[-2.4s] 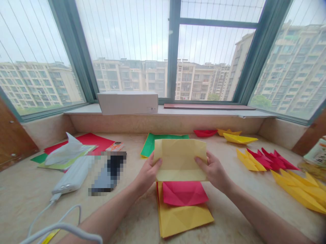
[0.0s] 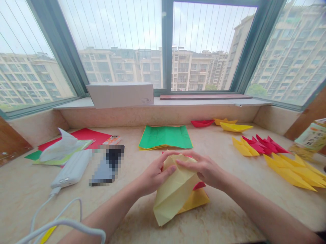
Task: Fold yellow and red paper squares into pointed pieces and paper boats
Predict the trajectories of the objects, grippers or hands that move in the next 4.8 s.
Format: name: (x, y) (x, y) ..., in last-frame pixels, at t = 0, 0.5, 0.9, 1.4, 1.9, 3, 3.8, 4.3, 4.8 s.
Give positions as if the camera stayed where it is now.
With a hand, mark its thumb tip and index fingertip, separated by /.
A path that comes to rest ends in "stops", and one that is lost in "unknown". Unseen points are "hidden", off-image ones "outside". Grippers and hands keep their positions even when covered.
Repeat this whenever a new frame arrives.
pale yellow origami paper: (176, 186) (171, 158) (178, 149) (181, 157) (178, 152) (178, 154) (178, 148) (176, 153) (172, 163)
left hand: (177, 167)/(181, 156) (162, 148)/(153, 134) (169, 152)/(165, 141) (157, 153)/(166, 140) (167, 153)/(168, 143) (179, 169)/(182, 156) (168, 155)/(156, 137) (176, 157)/(183, 166) (168, 154)/(174, 149)
right hand: (189, 170)/(179, 163) (191, 150)/(192, 135) (189, 153)/(188, 135) (191, 152)/(184, 141) (189, 184)/(183, 146) (186, 163)/(181, 147) (189, 157)/(180, 146) (187, 159)/(178, 150) (190, 168)/(170, 157)

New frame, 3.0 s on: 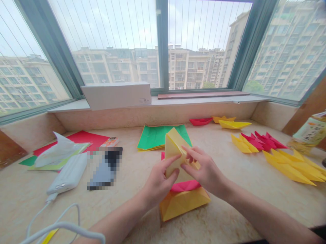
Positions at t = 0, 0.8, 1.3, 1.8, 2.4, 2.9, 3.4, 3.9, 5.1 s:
pale yellow origami paper: (177, 155) (177, 148) (175, 153) (172, 164) (168, 158) (179, 169) (177, 150) (169, 147) (177, 160)
left hand: (178, 170)/(182, 156) (167, 156)/(154, 137) (175, 158)/(182, 166) (167, 155)/(173, 149) (169, 164)/(174, 154) (178, 175)/(186, 171) (170, 158)/(168, 142) (166, 154)/(168, 150) (167, 163)/(172, 156)
right hand: (185, 163)/(180, 147) (188, 157)/(179, 146) (186, 159)/(177, 150) (189, 168)/(169, 158) (191, 149)/(187, 137) (198, 145)/(197, 136) (201, 140)/(206, 135) (195, 144)/(189, 144) (191, 159)/(197, 162)

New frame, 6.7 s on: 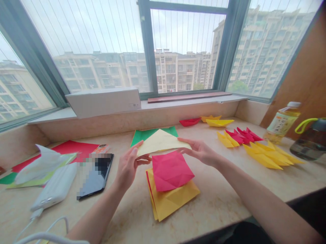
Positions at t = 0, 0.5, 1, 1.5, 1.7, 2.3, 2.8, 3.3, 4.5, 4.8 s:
pale yellow origami paper: (162, 142) (164, 141) (165, 140) (166, 141) (165, 139) (170, 137) (167, 139) (167, 143) (163, 138) (165, 139)
left hand: (139, 147)/(143, 141) (156, 160)/(153, 143) (154, 158)/(154, 145) (150, 152)/(154, 151) (149, 151)/(145, 141) (153, 154)/(148, 152) (150, 153)/(151, 155) (156, 159)/(160, 160) (144, 147)/(139, 142) (149, 151)/(150, 148)
right hand: (184, 150)/(176, 141) (188, 138)/(183, 144) (187, 141)/(182, 135) (188, 141)/(186, 146) (187, 140)/(185, 140) (190, 135)/(188, 134) (189, 136)/(187, 136) (189, 139)/(188, 138) (188, 138)/(193, 134) (190, 136)/(194, 135)

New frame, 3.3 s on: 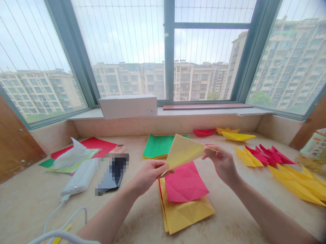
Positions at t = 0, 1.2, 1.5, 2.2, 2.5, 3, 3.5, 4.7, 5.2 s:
pale yellow origami paper: (182, 151) (179, 146) (180, 147) (179, 142) (179, 143) (179, 144) (179, 146) (177, 151) (176, 161)
left hand: (171, 166)/(174, 168) (161, 153)/(156, 147) (165, 156)/(165, 154) (164, 158)/(160, 145) (163, 157)/(160, 145) (162, 156)/(166, 162) (165, 160)/(166, 170) (175, 166)/(183, 168) (181, 173)/(181, 181)
right hand: (206, 150)/(204, 150) (204, 149)/(210, 146) (207, 148)/(210, 147) (201, 151)/(198, 146) (201, 152)/(196, 152) (203, 152)/(199, 149) (202, 155)/(197, 157) (193, 160)/(193, 152) (191, 163)/(191, 177)

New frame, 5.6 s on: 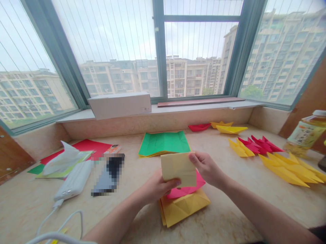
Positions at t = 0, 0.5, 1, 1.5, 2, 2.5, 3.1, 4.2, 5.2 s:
pale yellow origami paper: (179, 169) (172, 160) (172, 151) (172, 151) (173, 153) (173, 153) (176, 159) (176, 165) (178, 169)
left hand: (182, 181)/(182, 179) (174, 167)/(172, 186) (169, 163)/(173, 157) (169, 164)/(172, 156) (163, 161)/(167, 151) (166, 163)/(168, 155) (165, 162)/(169, 153) (165, 163)/(173, 156) (172, 168)/(173, 152)
right hand: (189, 155)/(187, 167) (188, 158)/(186, 144) (185, 164)/(179, 159) (185, 163)/(180, 152) (188, 162)/(183, 152) (186, 165)/(180, 153) (191, 158)/(182, 154) (189, 157)/(186, 161) (185, 158)/(182, 157)

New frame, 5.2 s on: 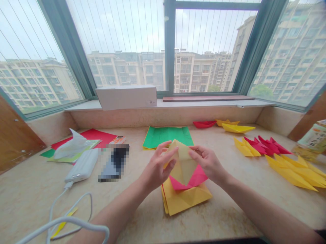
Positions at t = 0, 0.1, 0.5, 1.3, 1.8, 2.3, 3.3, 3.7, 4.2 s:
pale yellow origami paper: (182, 162) (183, 162) (176, 151) (182, 155) (180, 154) (179, 152) (183, 161) (183, 163) (182, 157)
left hand: (176, 161)/(178, 146) (179, 165)/(178, 145) (170, 153)/(166, 137) (179, 162)/(176, 145) (178, 159)/(185, 163) (180, 159)/(176, 153) (180, 166)/(181, 160) (179, 164)/(177, 163) (179, 160)/(173, 149)
right hand: (189, 152)/(186, 151) (189, 151)/(185, 148) (182, 162)/(178, 147) (182, 164)/(177, 163) (185, 158)/(186, 163) (184, 162)/(195, 172) (190, 166)/(180, 160) (189, 157)/(186, 162) (188, 154)/(190, 153)

